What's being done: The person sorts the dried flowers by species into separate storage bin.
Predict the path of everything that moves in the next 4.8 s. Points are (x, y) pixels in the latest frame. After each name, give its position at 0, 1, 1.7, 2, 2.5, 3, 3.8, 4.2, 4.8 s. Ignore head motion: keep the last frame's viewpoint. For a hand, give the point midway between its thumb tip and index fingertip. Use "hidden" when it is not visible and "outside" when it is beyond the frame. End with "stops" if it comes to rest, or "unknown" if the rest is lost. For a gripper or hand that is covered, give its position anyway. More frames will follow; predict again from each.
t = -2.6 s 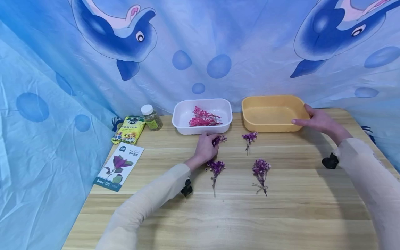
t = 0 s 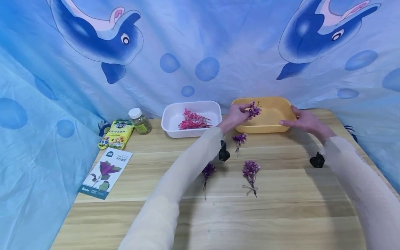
purple dried flower sprig: (254, 110) (254, 122) stops
left hand: (247, 110) (244, 111) (235, 139) (236, 138) (238, 139) (240, 141) (236, 143) (233, 140) (236, 135)

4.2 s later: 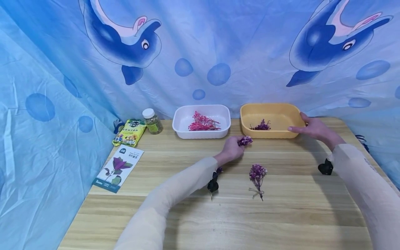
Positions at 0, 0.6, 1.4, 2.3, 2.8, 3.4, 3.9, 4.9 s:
purple dried flower sprig: (245, 141) (245, 137) (259, 115) (266, 115) (262, 125) stops
left hand: (241, 143) (244, 138) (256, 116) (262, 113) (262, 112) (229, 133) (210, 166) (218, 171)

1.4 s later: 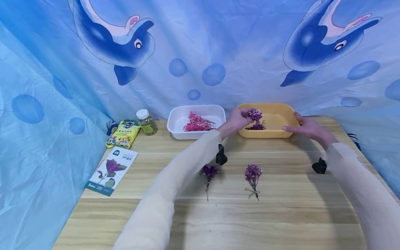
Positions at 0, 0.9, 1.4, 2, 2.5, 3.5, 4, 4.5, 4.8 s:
purple dried flower sprig: (254, 115) (260, 114) (257, 124) stops
dark purple dried flower sprig: (209, 173) (209, 173) (209, 173) (209, 173) (209, 173) (213, 170) (213, 166) (218, 150) (225, 144)
left hand: (251, 116) (257, 113) (256, 111) (224, 133) (206, 166) (213, 172) (212, 166) (216, 152) (222, 144)

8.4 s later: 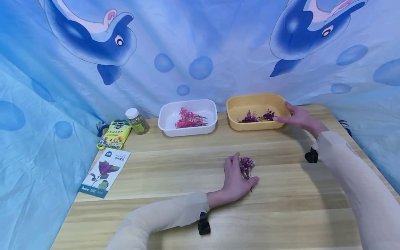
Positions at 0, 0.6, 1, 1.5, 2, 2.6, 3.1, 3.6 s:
twine-tied purple dried flower sprig: (247, 167) (249, 166) (249, 163) (247, 147) (254, 127) (254, 107) (249, 93) hidden
left hand: (246, 166) (249, 167) (245, 163) (244, 148) (251, 128) (252, 105) (248, 92) unknown

